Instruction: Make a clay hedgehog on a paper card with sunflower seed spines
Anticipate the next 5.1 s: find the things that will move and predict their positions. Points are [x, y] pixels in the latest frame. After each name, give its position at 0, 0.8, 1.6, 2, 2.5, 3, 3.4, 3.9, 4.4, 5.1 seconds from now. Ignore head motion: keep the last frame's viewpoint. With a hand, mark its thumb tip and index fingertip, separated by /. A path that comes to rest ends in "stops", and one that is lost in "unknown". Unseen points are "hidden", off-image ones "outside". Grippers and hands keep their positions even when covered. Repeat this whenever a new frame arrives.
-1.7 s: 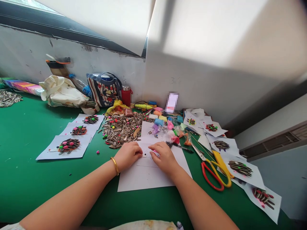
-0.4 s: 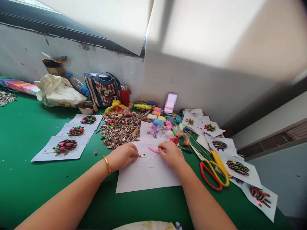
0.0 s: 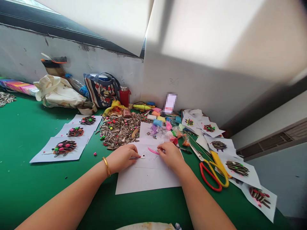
pink clay tool: [153, 151] [159, 144] hidden hidden hidden hidden hidden hidden [166, 146] [166, 146]
left hand: [135, 160]/[141, 159] [141, 167]/[146, 147] [141, 167]/[146, 148] [143, 157]/[144, 148] [143, 152]/[144, 147] [150, 156]/[145, 150] [148, 151]/[144, 146] [145, 150]/[145, 144] [144, 149]/[145, 142] [142, 148]/[144, 143]
right hand: [159, 149]/[157, 150] [166, 148]/[164, 149] [162, 148]/[158, 145] [162, 148]/[159, 144] [162, 148]/[158, 144] [161, 148]/[158, 144] [161, 147]/[156, 144] [160, 149]/[157, 147] [177, 139]/[174, 137] [182, 138]/[182, 138]

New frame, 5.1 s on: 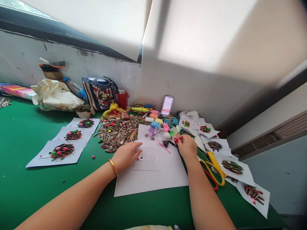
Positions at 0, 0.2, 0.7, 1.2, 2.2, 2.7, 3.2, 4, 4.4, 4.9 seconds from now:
purple clay in plastic bag: [152, 132] [152, 132] [152, 132] [152, 132] [154, 132] [150, 151] [149, 153] [149, 154] [153, 150] [161, 144]
left hand: [141, 150]/[142, 145] [138, 149]/[142, 145] [138, 149]/[141, 146] [139, 149]/[142, 146] [140, 146]/[139, 132] [147, 156]/[145, 158] [147, 157]/[143, 158] [147, 157]/[143, 159] [144, 152]/[145, 151] [135, 147]/[140, 136]
right hand: [180, 139]/[180, 139] [180, 139]/[179, 138] [180, 139]/[179, 138] [178, 142]/[174, 140] [153, 141]/[147, 138] [145, 158]/[146, 142] [148, 157]/[149, 157] [148, 158]/[146, 157] [152, 152]/[150, 154] [160, 146]/[158, 144]

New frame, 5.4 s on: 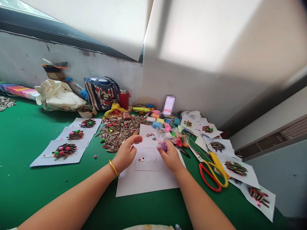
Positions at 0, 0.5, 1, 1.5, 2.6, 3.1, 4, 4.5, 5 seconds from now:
purple clay in plastic bag: [164, 146] [162, 147] [162, 147] [161, 148] [150, 152] [151, 150] [149, 151] [149, 152] [152, 149]
left hand: [135, 147]/[141, 138] [136, 147]/[140, 150] [138, 142]/[141, 141] [140, 144]/[141, 139] [143, 147]/[144, 141] [143, 148]/[145, 143] [148, 153]/[146, 152] [148, 154]/[144, 155] [147, 151]/[148, 149]
right hand: [158, 147]/[160, 147] [158, 147]/[159, 148] [158, 148]/[160, 150] [156, 150]/[158, 143] [149, 157]/[147, 149] [151, 155]/[149, 150] [152, 154]/[150, 151] [150, 157]/[149, 155] [155, 153]/[154, 152]

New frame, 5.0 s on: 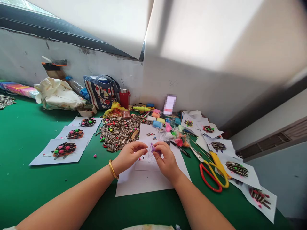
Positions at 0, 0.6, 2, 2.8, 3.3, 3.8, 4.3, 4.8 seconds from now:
left hand: [147, 151]/[148, 149] [147, 152]/[145, 155] [141, 144]/[142, 147] [145, 147]/[146, 141] [149, 154]/[148, 141] [146, 150]/[146, 142] [147, 151]/[143, 154] [146, 149]/[146, 151]
right hand: [155, 153]/[154, 151] [153, 155]/[152, 153] [158, 149]/[157, 149] [156, 151]/[155, 151] [151, 155]/[152, 152] stops

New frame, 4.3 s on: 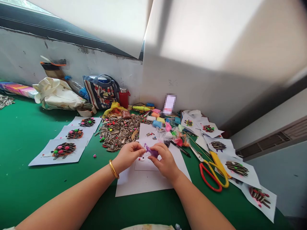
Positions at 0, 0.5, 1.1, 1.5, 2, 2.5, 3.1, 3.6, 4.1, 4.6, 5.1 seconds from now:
purple clay in plastic bag: [152, 151] [150, 150] [148, 150] [147, 150] [151, 150] [148, 156] [151, 159] [150, 159] [146, 161] [150, 160] [151, 159]
left hand: [146, 151]/[142, 154] [146, 149]/[146, 151] [150, 159]/[143, 160] [151, 158]/[141, 160] [149, 156]/[144, 159] [148, 156]/[146, 157] [148, 155]/[145, 157] [148, 156]/[146, 157] [144, 161]/[141, 161] [148, 156]/[146, 158] [149, 155]/[148, 157]
right hand: [150, 157]/[150, 149] [151, 155]/[149, 148] [144, 163]/[148, 160] [148, 160]/[146, 161] [156, 157]/[154, 159] [147, 161]/[144, 148] [144, 162]/[148, 157] [146, 160]/[146, 153] [145, 163]/[145, 159] [147, 160]/[148, 155] [149, 157]/[150, 158]

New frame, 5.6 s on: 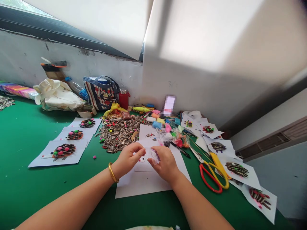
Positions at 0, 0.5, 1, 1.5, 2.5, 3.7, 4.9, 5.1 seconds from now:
purple clay in plastic bag: [154, 155] [148, 158] [150, 158] [148, 158] [145, 161] [147, 161] [152, 154] [152, 153]
left hand: [145, 150]/[145, 155] [145, 154]/[147, 155] [146, 156]/[148, 159] [148, 156]/[147, 155] [147, 160]/[143, 159] [148, 160]/[145, 159] [143, 147]/[142, 157] [146, 150]/[144, 153]
right hand: [148, 159]/[151, 149] [146, 162]/[146, 150] [148, 158]/[150, 160] [147, 160]/[146, 153] [147, 161]/[147, 158] [140, 168]/[148, 162] [152, 155]/[150, 154] [151, 155]/[151, 155]

